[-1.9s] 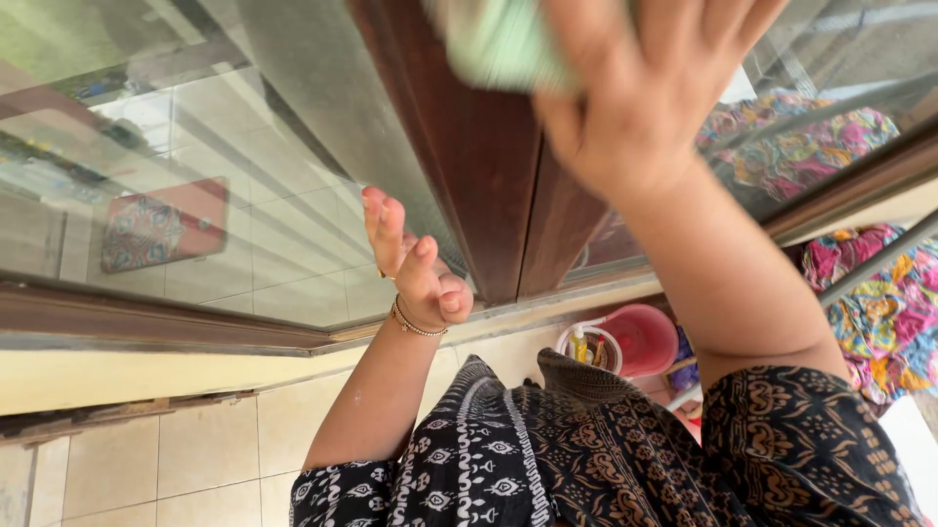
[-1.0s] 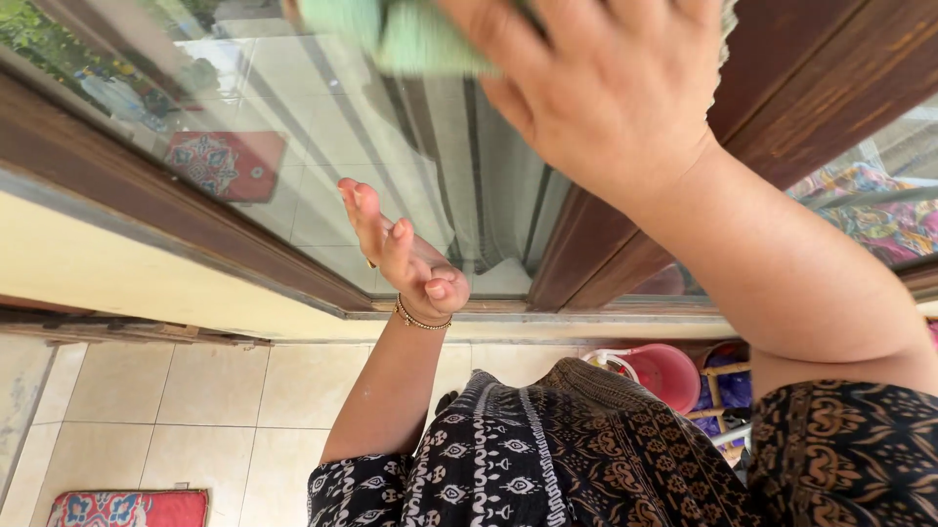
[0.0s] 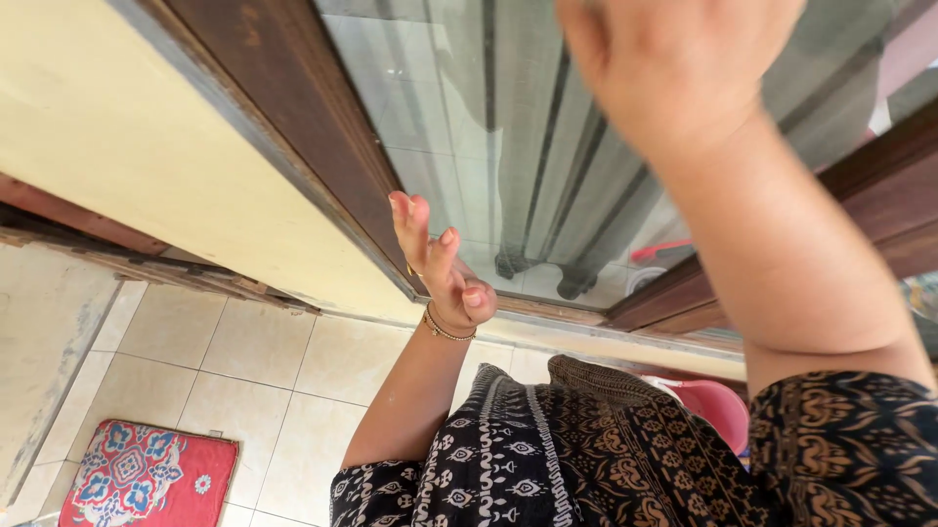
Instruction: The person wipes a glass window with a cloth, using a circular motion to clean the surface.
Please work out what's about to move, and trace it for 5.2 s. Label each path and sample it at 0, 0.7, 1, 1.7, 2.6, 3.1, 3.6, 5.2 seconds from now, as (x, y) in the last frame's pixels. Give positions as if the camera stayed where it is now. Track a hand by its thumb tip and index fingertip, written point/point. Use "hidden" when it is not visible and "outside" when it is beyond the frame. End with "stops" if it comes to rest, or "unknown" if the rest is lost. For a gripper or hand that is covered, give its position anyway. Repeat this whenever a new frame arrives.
green and pink cleaning cloth: (522, 215) (441, 89) (472, 196) (499, 287) (620, 172) (715, 232) (810, 126) (378, 66)
left hand: (469, 290)/(449, 226) (449, 264)/(423, 211) (435, 269)/(405, 214) (442, 283)/(426, 235) (553, 277)/(553, 216) (587, 235)/(596, 184) (560, 227)/(564, 174) (453, 286)/(423, 223)
right hand: (529, 74)/outside (482, 134)/(438, 93) unknown

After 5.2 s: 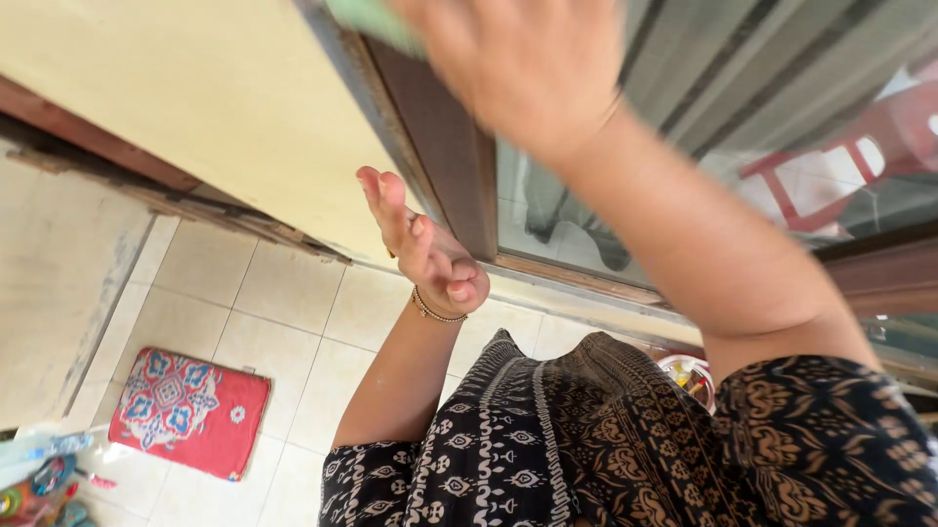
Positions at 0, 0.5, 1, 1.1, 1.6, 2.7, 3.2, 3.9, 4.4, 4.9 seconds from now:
green and pink cleaning cloth: (378, 21) (481, 224) (542, 247) (529, 228) (599, 20) (827, 72) (713, 261) (774, 226) (912, 97) (714, 258)
left hand: (450, 283)/(417, 216) (447, 268)/(423, 201) (457, 262)/(439, 202) (463, 264)/(446, 202) (532, 257)/(518, 183) (574, 204)/(572, 142) (614, 233)/(622, 166) (728, 252)/(763, 182) (705, 220)/(732, 154) (679, 211)/(701, 144)
right hand: (448, 73)/(406, 20) (492, 248)/(462, 231) (555, 271)/(524, 255) (558, 249)/(521, 230) (676, 108)/(660, 56) (782, 137)/(853, 74) (709, 277)/(710, 259) (733, 231)/(754, 215) (819, 138)/(922, 77) (689, 263)/(712, 245)

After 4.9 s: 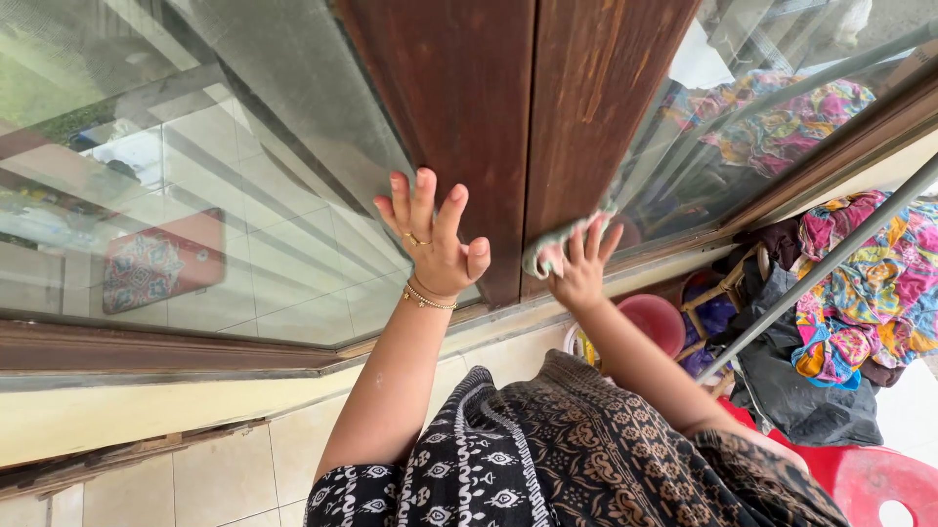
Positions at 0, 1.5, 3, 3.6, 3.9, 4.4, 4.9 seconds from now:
green and pink cleaning cloth: (557, 243) (663, 35) outside (582, 228) (576, 63) (708, 139) (602, 123)
left hand: (477, 239)/(458, 184) (548, 230)/(560, 194) (533, 255)/(544, 210) (514, 263)/(528, 212) (515, 258)/(529, 207) (513, 266)/(531, 219) (519, 260)/(538, 214)
right hand: (544, 256)/(548, 235) (605, 104)/(641, 62) (576, 68)/(637, 16) (561, 230)/(593, 219) (541, 116)/(564, 72) (670, 156)/(705, 153) (567, 153)/(615, 115)

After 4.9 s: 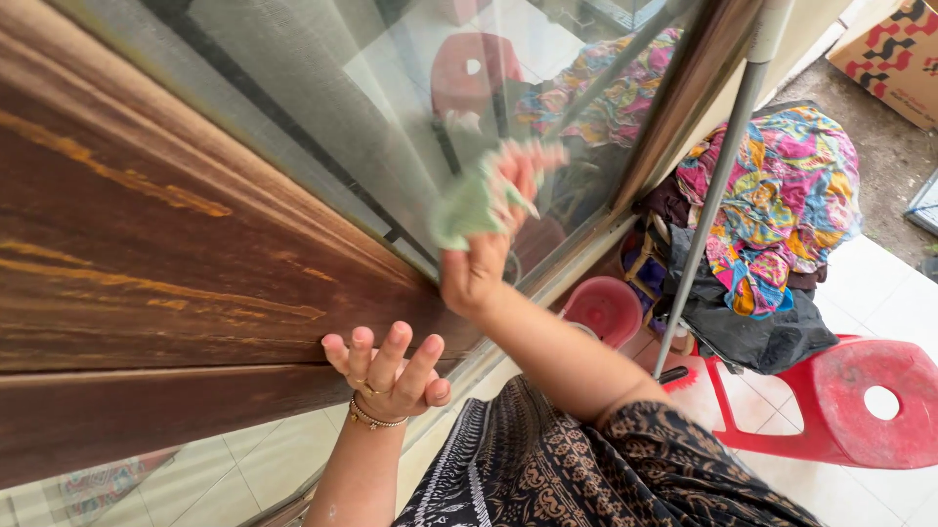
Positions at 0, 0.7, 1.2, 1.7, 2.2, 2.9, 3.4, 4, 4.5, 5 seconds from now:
green and pink cleaning cloth: (484, 198) (643, 175) (522, 287) (318, 197) (443, 335) (35, 395) (382, 377) outside (190, 406) (70, 444)
left hand: (437, 388)/(440, 334) (441, 379)/(445, 325) (456, 383)/(462, 329) (396, 468)/(382, 434) (303, 487)/(260, 441) outside outside/(156, 511) outside outside outside
right hand: (459, 238)/(493, 187) (628, 179)/(644, 174) (503, 302)/(517, 284) (360, 243)/(334, 206) (448, 350)/(418, 355) (167, 380)/(66, 389) (400, 388)/(358, 395) (113, 420)/outside (224, 392)/(153, 422) (137, 474)/(72, 486)

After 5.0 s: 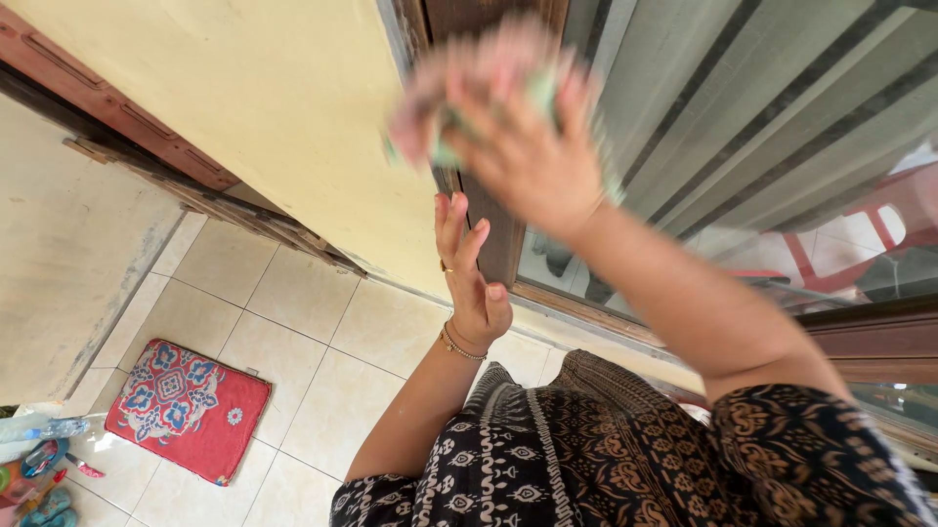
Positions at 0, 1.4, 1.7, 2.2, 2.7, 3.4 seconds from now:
green and pink cleaning cloth: (484, 100) (618, 41) (626, 281) (642, 282) (661, 283) (790, 77)
left hand: (495, 283)/(481, 220) (570, 336)/(579, 274) (611, 348)/(627, 307) (614, 345)/(635, 290) (581, 240)/(580, 187) (564, 239)/(567, 184)
right hand: (475, 163)/(456, 126) (651, 135)/(622, 86) (599, 306)/(586, 281) unknown

